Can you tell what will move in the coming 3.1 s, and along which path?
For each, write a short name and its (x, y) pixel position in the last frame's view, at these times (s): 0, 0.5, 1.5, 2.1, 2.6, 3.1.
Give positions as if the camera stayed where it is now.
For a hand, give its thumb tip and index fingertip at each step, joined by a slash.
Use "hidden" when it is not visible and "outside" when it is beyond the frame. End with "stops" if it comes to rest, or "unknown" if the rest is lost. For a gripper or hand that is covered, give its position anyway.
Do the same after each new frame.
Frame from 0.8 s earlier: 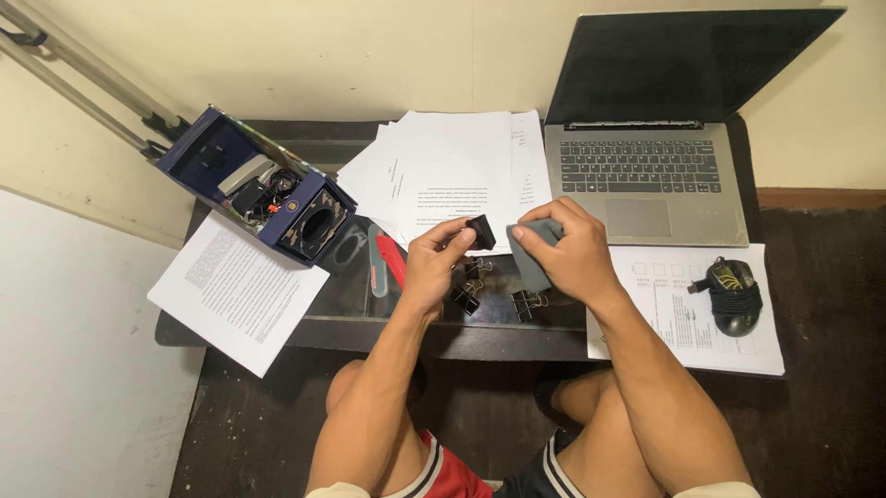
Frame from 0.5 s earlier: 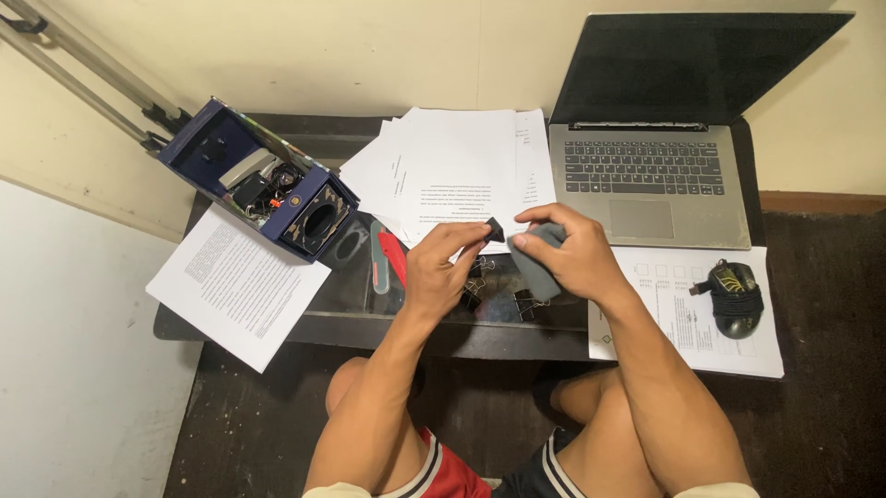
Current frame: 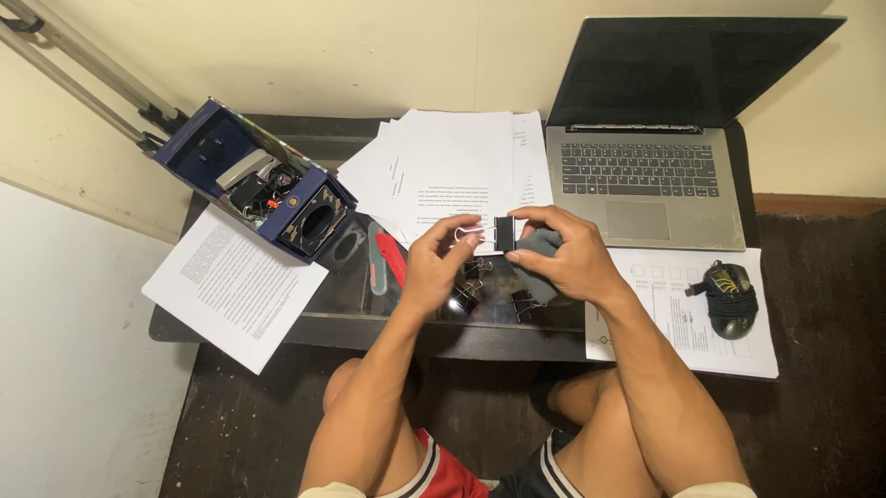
black binder clip: (501, 234) (480, 229) (502, 234) (500, 241) stops
left hand: (475, 237)/(476, 216) (469, 231)/(468, 234) (488, 248)/(489, 239) (490, 253)/(491, 248) stops
right hand: (510, 256)/(512, 213) (518, 239)/(525, 211) (505, 243)/(518, 238) stops

